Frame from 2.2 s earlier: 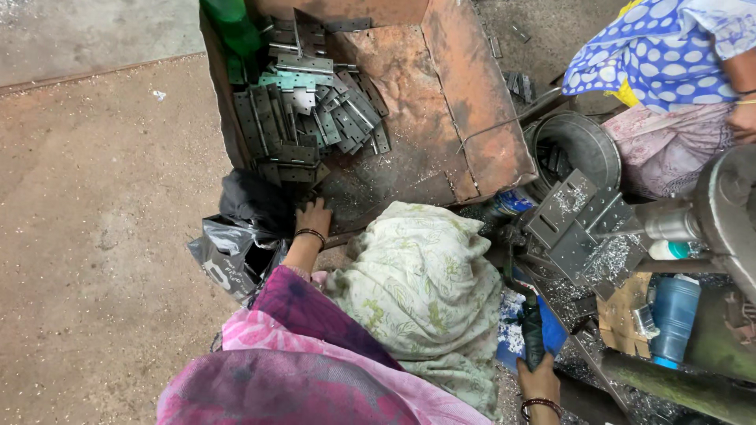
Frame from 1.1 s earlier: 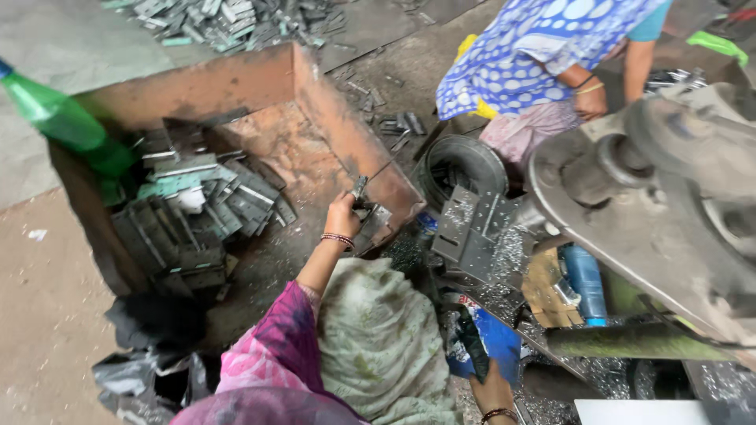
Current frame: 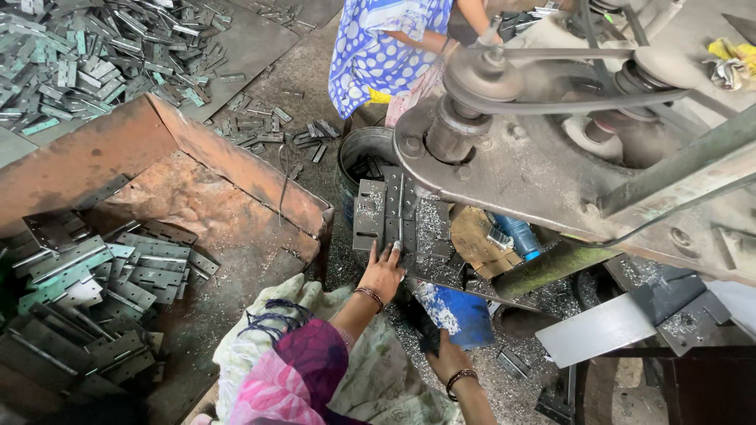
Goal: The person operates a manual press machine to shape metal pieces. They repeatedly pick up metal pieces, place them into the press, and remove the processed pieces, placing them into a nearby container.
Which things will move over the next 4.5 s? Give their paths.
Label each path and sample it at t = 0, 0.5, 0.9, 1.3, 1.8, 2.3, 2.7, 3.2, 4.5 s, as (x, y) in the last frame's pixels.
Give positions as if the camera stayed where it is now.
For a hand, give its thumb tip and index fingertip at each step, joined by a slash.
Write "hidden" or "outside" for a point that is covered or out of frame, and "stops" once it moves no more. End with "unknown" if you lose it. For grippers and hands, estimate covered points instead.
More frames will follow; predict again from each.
left hand: (401, 275)/(397, 273) (392, 266)/(397, 265) (397, 259)/(391, 255) (400, 252)/(392, 244) (397, 254)/(393, 248) (394, 251)/(391, 245) (395, 237)/(394, 230) (398, 236)/(396, 228) (399, 258)/(387, 241)
right hand: (428, 353)/(443, 333) (421, 362)/(437, 341) (425, 360)/(440, 344) (418, 365)/(434, 347) (432, 363)/(445, 345) (425, 365)/(440, 343) (424, 362)/(441, 344) (436, 361)/(450, 346) (430, 361)/(442, 347)

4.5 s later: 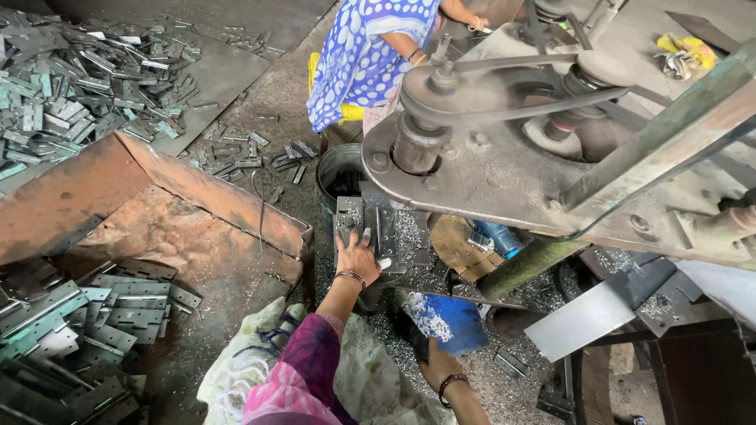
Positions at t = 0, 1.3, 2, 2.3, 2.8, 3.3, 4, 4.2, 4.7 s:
steel hinge: (378, 224) (414, 250) (381, 241) (382, 238) (384, 234) (380, 228) (379, 220) (381, 218) (378, 205)
left hand: (381, 264)/(367, 249) (379, 242)/(377, 238) (379, 276)/(374, 268) (380, 271)/(376, 264) (380, 263)/(376, 258) (379, 272)/(374, 266) (376, 263)/(371, 257) (376, 258)/(373, 251) (379, 245)/(373, 236)
right hand: (421, 364)/(432, 348) (433, 268)/(434, 263) (407, 317)/(414, 293) (424, 375)/(435, 354) (425, 365)/(439, 358) (412, 369)/(430, 351) (412, 372)/(428, 357) (423, 371)/(437, 361) (420, 370)/(436, 360)

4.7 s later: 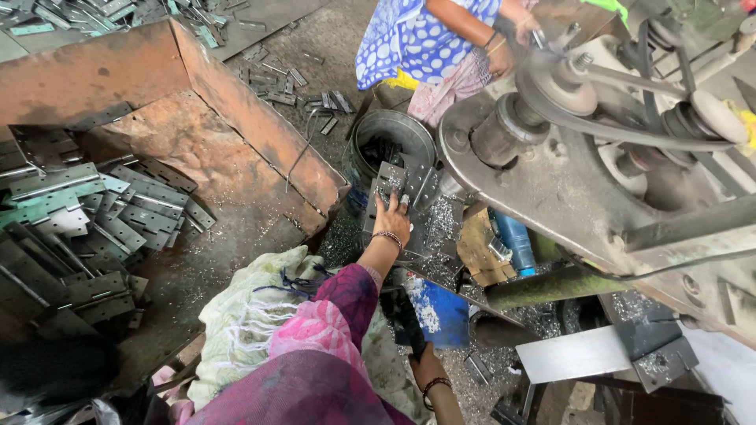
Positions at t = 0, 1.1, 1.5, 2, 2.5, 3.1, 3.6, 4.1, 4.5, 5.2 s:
black press lever handle: (409, 325) (453, 305) hidden hidden hidden hidden hidden hidden hidden hidden
bent wire hook tool: (297, 161) (297, 161) (297, 161) (297, 161) (253, 142) (204, 120) (145, 221) (213, 203) (299, 200) (141, 201)
pile of grey and teal hinges: (92, 222) (92, 222) (92, 222) (92, 222) (92, 222) (92, 222) (108, 223) (134, 220) (178, 222) (144, 227)
left hand: (409, 225)/(405, 215) (308, 224)/(304, 207) (130, 243)/(77, 214) (110, 261)/(74, 271) (118, 262)/(89, 271) (119, 264)/(98, 269) (112, 268)/(94, 270) (115, 273)/(97, 270) (113, 261)/(94, 267) (118, 268)/(100, 268)
right hand: (412, 355)/(428, 349) (446, 329)/(467, 311) (444, 280)/(460, 248) (363, 183)/(357, 148) (379, 132)/(382, 128) (274, 137)/(262, 122) (201, 227)/(183, 218) (270, 205)/(251, 198) (354, 209)/(341, 197) (207, 205)/(178, 190)

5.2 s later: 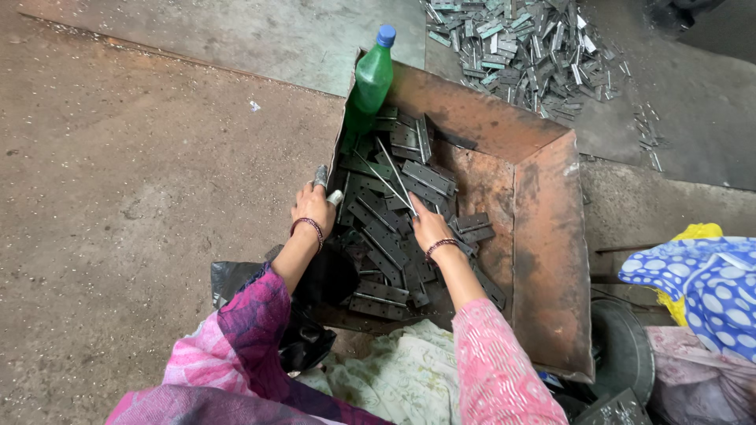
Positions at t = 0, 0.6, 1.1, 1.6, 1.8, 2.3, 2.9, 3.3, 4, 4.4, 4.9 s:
bent wire hook tool: (391, 181) (419, 218) (469, 254) (465, 230) (397, 194) (427, 227) (509, 279) (437, 244) (427, 266) (452, 262) (355, 289)
pile of grey and teal hinges: (402, 224) (409, 228) (419, 230) (415, 236) (409, 228) (411, 225) (422, 231) (414, 229) stops
left hand: (331, 201)/(322, 188) (333, 200)/(326, 186) (330, 194)/(321, 185) (328, 200)/(320, 192) (327, 202)/(319, 190) (325, 201)/(319, 187) (328, 188)/(318, 180) (327, 188)/(318, 180) (330, 184)/(312, 176) (336, 201)/(339, 168) (303, 235)/(319, 189)
right hand: (416, 221)/(412, 193) (447, 262)/(441, 239) (491, 316)/(491, 292) (483, 282)/(485, 252) (431, 233)/(416, 210) (454, 268)/(449, 249) (512, 322)/(518, 304) (459, 292)/(461, 264) (481, 304)/(456, 277) (476, 313)/(474, 283) (401, 314)/(380, 289)

